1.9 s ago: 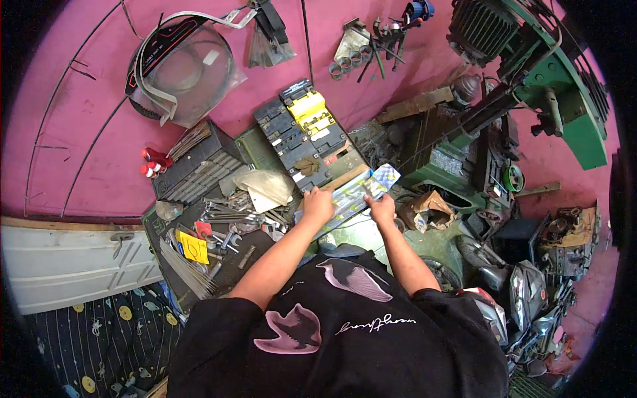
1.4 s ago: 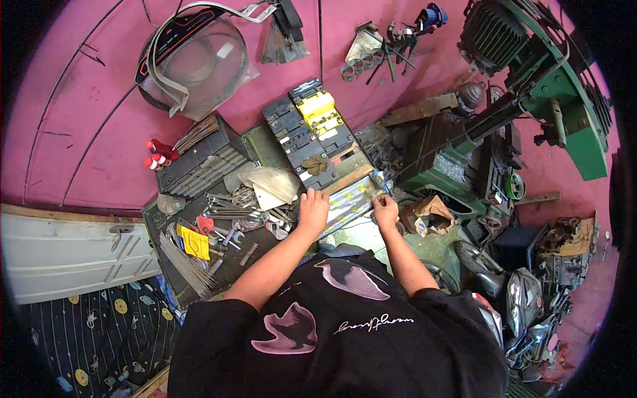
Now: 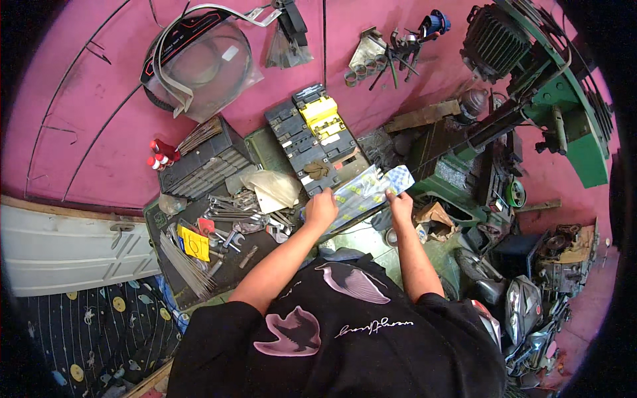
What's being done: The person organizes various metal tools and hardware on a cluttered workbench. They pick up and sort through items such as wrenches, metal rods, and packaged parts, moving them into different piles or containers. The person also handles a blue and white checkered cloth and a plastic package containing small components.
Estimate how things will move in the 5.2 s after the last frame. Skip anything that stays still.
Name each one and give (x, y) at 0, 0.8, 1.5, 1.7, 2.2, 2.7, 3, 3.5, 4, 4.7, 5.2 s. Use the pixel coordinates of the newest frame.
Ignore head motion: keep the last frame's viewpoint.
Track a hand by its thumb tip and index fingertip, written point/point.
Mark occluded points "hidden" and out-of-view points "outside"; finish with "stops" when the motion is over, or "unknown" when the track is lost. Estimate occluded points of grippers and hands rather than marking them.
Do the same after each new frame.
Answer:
clear plastic parts package with blue checkered header: (359, 194) (352, 203) (349, 204) (349, 204) (354, 203) (355, 205) (353, 203) (352, 205) (348, 210) (352, 210) (358, 202)
left hand: (336, 197)/(331, 196) (321, 222)/(310, 212) (317, 222)/(305, 211) (317, 221)/(308, 214) (313, 219)/(307, 217) (312, 217)/(308, 216) (312, 218)/(307, 215) (314, 213)/(306, 216) (318, 214)/(310, 213) (317, 217)/(310, 214) (319, 208)/(315, 202)
right hand: (387, 192)/(388, 190) (386, 176)/(378, 166) (380, 177)/(381, 176) (379, 176)/(382, 176) (394, 171)/(392, 170) (394, 170)/(392, 169) (390, 169)/(390, 170) (384, 175)/(387, 170) (380, 181)/(383, 173) (396, 180)/(404, 187) (407, 174)/(410, 180)

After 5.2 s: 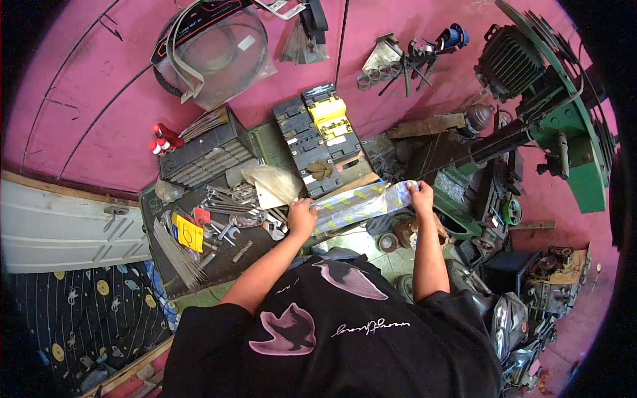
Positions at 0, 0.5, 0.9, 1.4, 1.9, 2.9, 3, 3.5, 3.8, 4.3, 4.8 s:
left hand: (318, 208)/(313, 203) (317, 209)/(312, 205) (318, 209)/(312, 204) (320, 216)/(309, 206) stops
right hand: (408, 183)/(410, 188) (389, 184)/(396, 177) (386, 184)/(386, 183) (386, 186)/(386, 179) (395, 193)/(397, 185) (390, 189)/(390, 188) (389, 188)/(390, 188) (386, 189)/(388, 185) (392, 182)/(395, 187) (392, 205)/(390, 196) (392, 197)/(391, 194)

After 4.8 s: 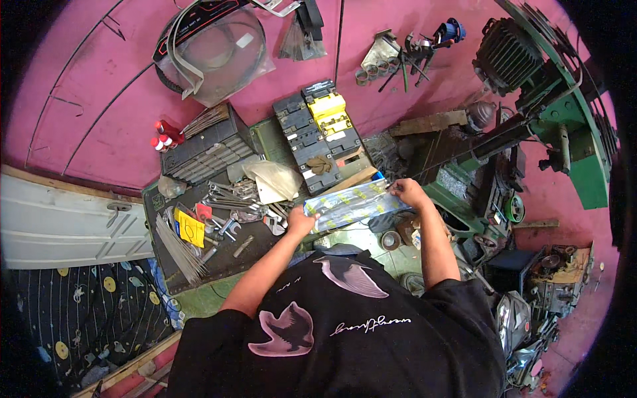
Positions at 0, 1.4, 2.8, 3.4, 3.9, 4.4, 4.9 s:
clear plastic parts package with blue checkered header: (352, 206) (348, 206) (349, 209) (349, 209) (345, 212) (339, 209) (323, 211)
left hand: (317, 215)/(313, 208) (313, 213)/(312, 209) (313, 214)/(311, 208) (313, 214)/(311, 210) (314, 212)/(311, 214) (305, 210)/(304, 207) (286, 221)/(286, 216)
right hand: (393, 193)/(392, 190) (384, 195)/(384, 192) (383, 206)/(382, 200) (386, 202)/(386, 200) (386, 199)/(385, 199) (378, 189)/(377, 189) (363, 191)/(364, 189)

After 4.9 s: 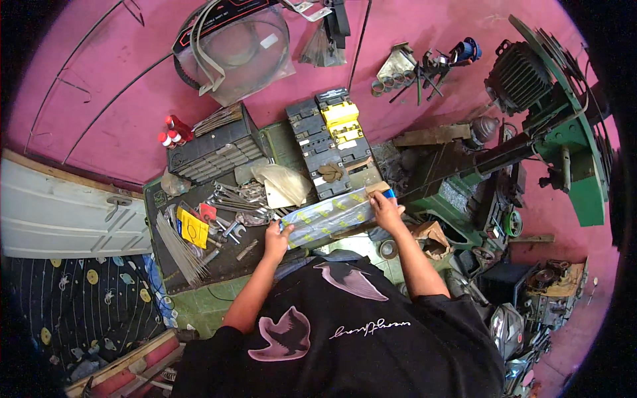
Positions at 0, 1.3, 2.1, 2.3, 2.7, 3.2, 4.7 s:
clear plastic parts package with blue checkered header: (329, 218) (324, 223) (292, 224) (287, 221) (288, 226) (279, 250) (280, 247)
left hand: (292, 226)/(291, 221) (310, 242)/(308, 228) (289, 234)/(280, 218) (288, 234)/(278, 216) (282, 236)/(275, 221) (272, 251)/(276, 239) (276, 248)/(272, 236)
right hand: (370, 201)/(370, 198) (347, 206)/(350, 193) (305, 223)/(285, 208) (308, 215)/(297, 188) (291, 228)/(290, 217) (289, 259)/(291, 250) (278, 252)/(272, 240)

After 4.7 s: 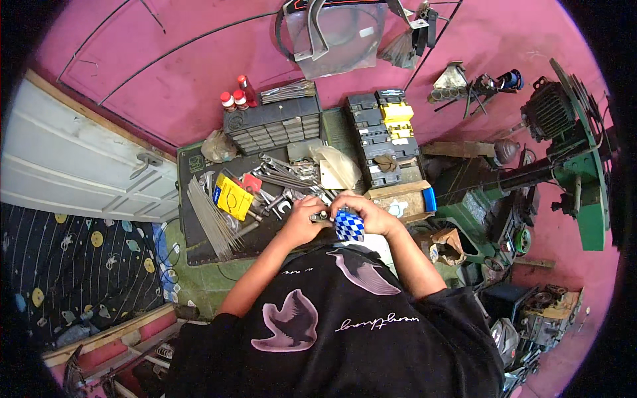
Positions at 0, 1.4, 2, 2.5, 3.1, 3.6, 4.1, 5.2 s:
clear plastic parts package with blue checkered header: (337, 224) (340, 219) (343, 219) (338, 215) (338, 216) (335, 214) stops
left hand: (330, 226)/(327, 213) (335, 220)/(331, 213) (340, 220)/(335, 212) (326, 211)/(328, 200) (325, 209)/(325, 201) (329, 204)/(330, 197) (326, 208)/(333, 198) (327, 201)/(326, 191)
right hand: (339, 228)/(335, 216) (345, 222)/(342, 211) (354, 213)/(343, 208) (348, 206)/(342, 192) (342, 212)/(340, 196) (336, 209)/(342, 196) (338, 212)/(337, 200) (340, 207)/(343, 193)

